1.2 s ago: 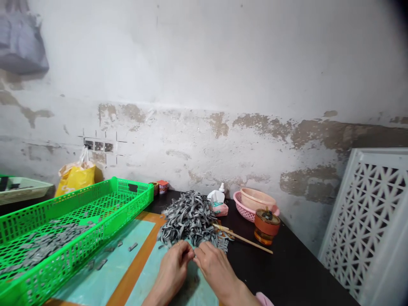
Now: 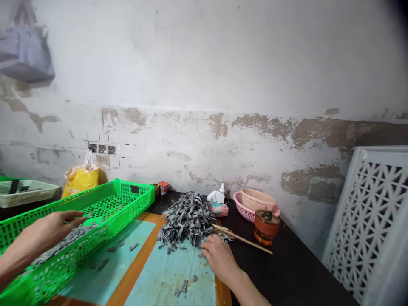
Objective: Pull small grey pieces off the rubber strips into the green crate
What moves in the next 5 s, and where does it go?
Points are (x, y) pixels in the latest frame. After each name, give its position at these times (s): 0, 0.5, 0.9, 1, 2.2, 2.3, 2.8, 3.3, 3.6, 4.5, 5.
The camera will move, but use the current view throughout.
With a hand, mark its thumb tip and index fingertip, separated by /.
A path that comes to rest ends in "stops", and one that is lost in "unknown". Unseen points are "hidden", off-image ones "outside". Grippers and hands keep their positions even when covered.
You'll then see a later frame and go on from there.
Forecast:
small grey rubber piece: hidden hidden hidden hidden (192, 244) (192, 244) (196, 246) (198, 255) (198, 258) (196, 261) (198, 257)
right hand: (205, 249)/(202, 253) (205, 252)/(202, 256) (204, 251)/(198, 254) (203, 251)/(197, 251) (198, 249)/(193, 249) (197, 248)/(192, 249) (197, 252)/(198, 241) (200, 260)/(200, 242) (198, 262)/(200, 242) (200, 264)/(199, 265) (198, 258)/(201, 257)

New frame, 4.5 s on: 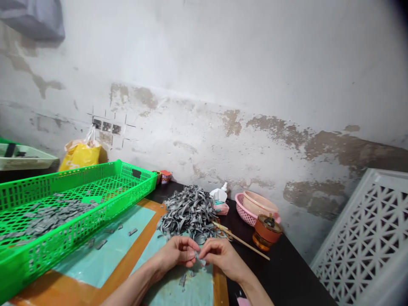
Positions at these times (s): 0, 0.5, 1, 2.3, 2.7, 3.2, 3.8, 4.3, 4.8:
small grey rubber piece: (198, 256) (200, 252) (198, 253) (198, 241) stops
left hand: (201, 253)/(200, 251) (202, 250)/(199, 249) (202, 252)/(199, 252) (201, 243)/(196, 242) (201, 245)/(197, 244) (203, 247)/(197, 246) (204, 246)/(203, 243) stops
right hand: (202, 260)/(200, 260) (201, 254)/(202, 253) (198, 254)/(200, 254) (197, 247)/(199, 237) (202, 245)/(199, 244) (198, 247)/(202, 243) (200, 245)/(205, 239) stops

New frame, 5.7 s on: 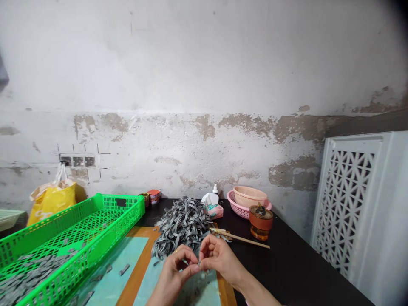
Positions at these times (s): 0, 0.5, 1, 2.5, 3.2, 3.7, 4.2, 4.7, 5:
left hand: (203, 264)/(198, 268) (201, 267)/(197, 272) (195, 255)/(193, 260) (116, 244)/(114, 241) (186, 274)/(193, 275) (196, 256)/(194, 256) (190, 256)/(186, 248) (196, 259)/(191, 252) (197, 259)/(191, 252)
right hand: (198, 270)/(203, 253) (198, 273)/(201, 256) (195, 259)/(193, 255) (199, 253)/(193, 256) (202, 249)/(198, 244) (195, 259)/(194, 257) (195, 258)/(195, 255) (197, 264)/(198, 254) (196, 265)/(198, 253)

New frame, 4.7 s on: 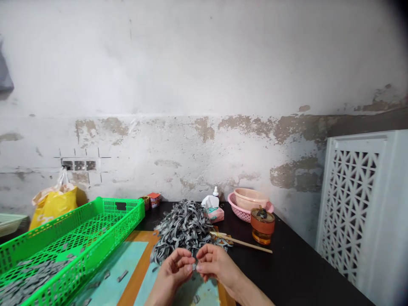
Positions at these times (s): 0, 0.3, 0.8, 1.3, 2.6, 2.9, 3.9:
small grey rubber piece: (195, 266) (194, 268) (197, 267) (196, 272) (197, 276) (197, 283) (196, 273)
left hand: (195, 266)/(190, 257) (196, 265)/(191, 258) (197, 269)/(195, 264) (196, 270)/(191, 264) (199, 274)/(194, 269) (199, 276)/(193, 270) (193, 278)/(191, 271)
right hand: (196, 270)/(198, 259) (195, 271)/(198, 258) (194, 274)/(197, 261) (202, 278)/(198, 273) (197, 282)/(195, 273) (200, 281)/(198, 283) (198, 271)/(195, 264)

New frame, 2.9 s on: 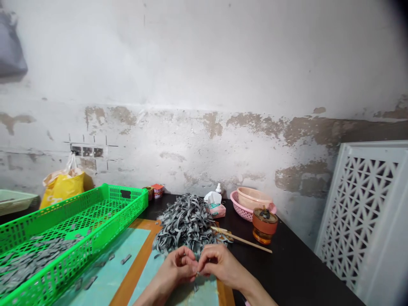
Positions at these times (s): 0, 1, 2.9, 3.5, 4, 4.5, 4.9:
small grey rubber piece: (198, 272) (197, 263) hidden (196, 263) (198, 263) (195, 262) (197, 259)
left hand: (201, 266)/(195, 260) (195, 267)/(193, 260) (197, 281)/(196, 254) (201, 265)/(196, 247) (201, 265)/(198, 245) (201, 260)/(199, 250) (201, 260)/(202, 259)
right hand: (200, 271)/(198, 272) (200, 261)/(196, 255) unknown

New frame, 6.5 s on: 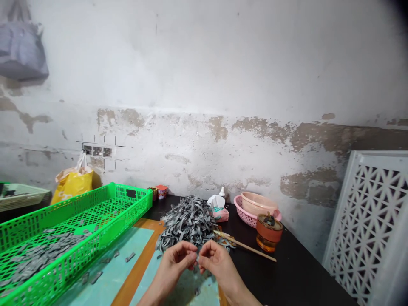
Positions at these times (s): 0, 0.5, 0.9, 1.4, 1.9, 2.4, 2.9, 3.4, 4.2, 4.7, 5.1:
left hand: (199, 253)/(197, 252) (200, 255)/(197, 259) (199, 255)/(198, 255) (89, 214)/(95, 212) (193, 270)/(200, 271) (200, 254)/(198, 252) (201, 254)/(199, 250) (203, 257)/(202, 252) (204, 258)/(202, 254) (203, 258)/(202, 255) (206, 261)/(205, 257)
right hand: (196, 260)/(201, 256) (197, 257)/(203, 255) (202, 251)/(201, 249) (201, 264)/(192, 259) (206, 250)/(201, 253) (202, 249)/(198, 246) (200, 256)/(202, 253) (203, 258)/(203, 256) (202, 261)/(206, 247) (204, 258)/(206, 249) (203, 260)/(205, 251)

